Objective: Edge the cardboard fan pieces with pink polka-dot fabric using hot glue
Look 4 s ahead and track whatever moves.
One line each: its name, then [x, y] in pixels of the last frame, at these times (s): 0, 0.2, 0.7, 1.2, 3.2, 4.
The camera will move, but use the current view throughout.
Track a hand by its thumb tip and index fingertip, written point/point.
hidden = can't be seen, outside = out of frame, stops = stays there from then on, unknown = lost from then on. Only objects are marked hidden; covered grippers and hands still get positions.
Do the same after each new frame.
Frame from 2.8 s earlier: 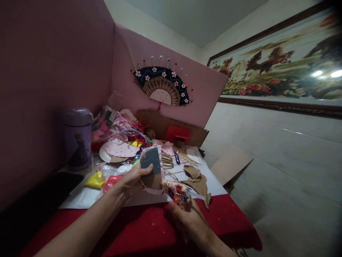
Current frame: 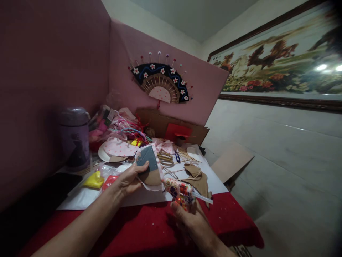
floral-patterned hot glue gun: [180, 192] [176, 195] [182, 191] [213, 172] [208, 189] [208, 189]
right hand: [171, 199]/[171, 206] [168, 201]/[167, 203] [173, 197]/[172, 201] [210, 176]/[209, 175] [198, 160]/[194, 160] [162, 148]/[160, 153]

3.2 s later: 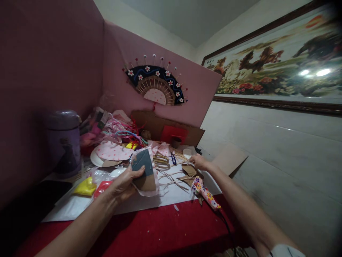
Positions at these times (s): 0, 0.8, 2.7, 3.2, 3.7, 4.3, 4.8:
cardboard fan piece with pink fabric edging: [144, 171] [147, 168] [140, 162] [139, 164] [137, 162] [142, 167] [141, 166]
left hand: [147, 168]/[148, 160] [148, 167]/[150, 157] [141, 161]/[148, 158] [140, 160]/[146, 154] [140, 159]/[144, 154] [145, 164]/[149, 156] [144, 165]/[150, 155]
right hand: [194, 162]/[190, 163] [157, 151]/[155, 156] [156, 162]/[134, 174] [151, 167]/[140, 188] unknown

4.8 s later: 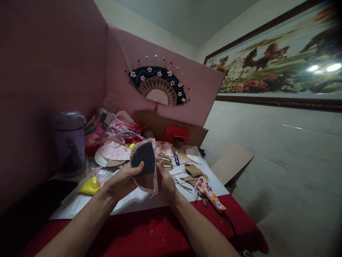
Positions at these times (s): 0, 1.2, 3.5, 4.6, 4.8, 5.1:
cardboard fan piece with pink fabric edging: [144, 166] [146, 168] [146, 178] [145, 173] stops
right hand: [159, 160]/[145, 168] [157, 162]/[152, 176] unknown

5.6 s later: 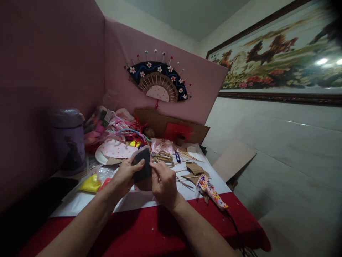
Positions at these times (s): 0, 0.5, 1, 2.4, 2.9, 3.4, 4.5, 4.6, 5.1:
left hand: [148, 159]/[147, 150] [147, 161]/[150, 155] [147, 161]/[149, 153] [146, 161]/[145, 154] [146, 161]/[146, 153] [145, 160]/[143, 151] [142, 159]/[142, 151] [142, 159]/[141, 151] [140, 157]/[140, 149]
right hand: [155, 170]/[148, 165] [157, 157]/[155, 168] [159, 161]/[154, 175] [157, 161]/[155, 163] [151, 168]/[152, 172] [173, 156]/[172, 158] [171, 153]/[169, 155] [173, 151]/[172, 156] [162, 158]/[163, 158]

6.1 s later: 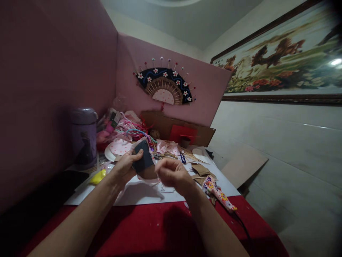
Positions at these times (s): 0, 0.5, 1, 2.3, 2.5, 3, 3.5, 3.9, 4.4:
cardboard fan piece with pink fabric edging: [145, 161] [148, 163] [152, 172] [154, 176] [155, 178] [155, 180] [155, 182] [157, 182] [156, 176]
left hand: [146, 151]/[146, 142] [148, 152]/[151, 144] [156, 160]/[158, 153] [158, 162]/[160, 156] [161, 164]/[163, 157] [165, 167]/[165, 164] [165, 169]/[163, 169] [165, 167]/[165, 165] [161, 163]/[162, 160]
right hand: [162, 169]/[156, 173] [155, 160]/[160, 172] [163, 154]/[161, 163] [164, 156]/[161, 167] [166, 153]/[162, 162] [165, 153]/[165, 167] [164, 157]/[163, 169] [168, 153]/[165, 166] [168, 152]/[162, 166]

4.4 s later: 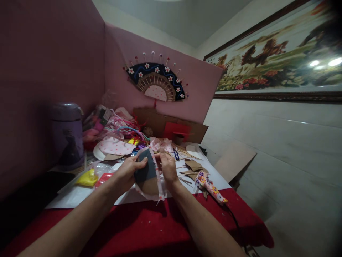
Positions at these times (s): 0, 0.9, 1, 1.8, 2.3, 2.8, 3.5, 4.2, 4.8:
cardboard fan piece with pink fabric edging: [148, 174] [146, 172] [146, 173] [144, 168] [142, 168] [142, 167] [141, 166] [146, 170] [144, 176]
left hand: [153, 161]/[153, 157] [150, 159]/[149, 156] [150, 159]/[150, 156] [144, 156]/[145, 151] [144, 156]/[145, 152] [142, 155]/[143, 153] [143, 156]/[143, 152] [149, 158]/[149, 159] [149, 153]/[153, 157]
right hand: [160, 149]/[154, 163] [153, 153]/[153, 166] [152, 154]/[155, 167] [151, 155]/[153, 165] [149, 157]/[156, 169] [147, 157]/[151, 167] [147, 158]/[149, 168] [156, 151]/[156, 162] [157, 150]/[156, 155]

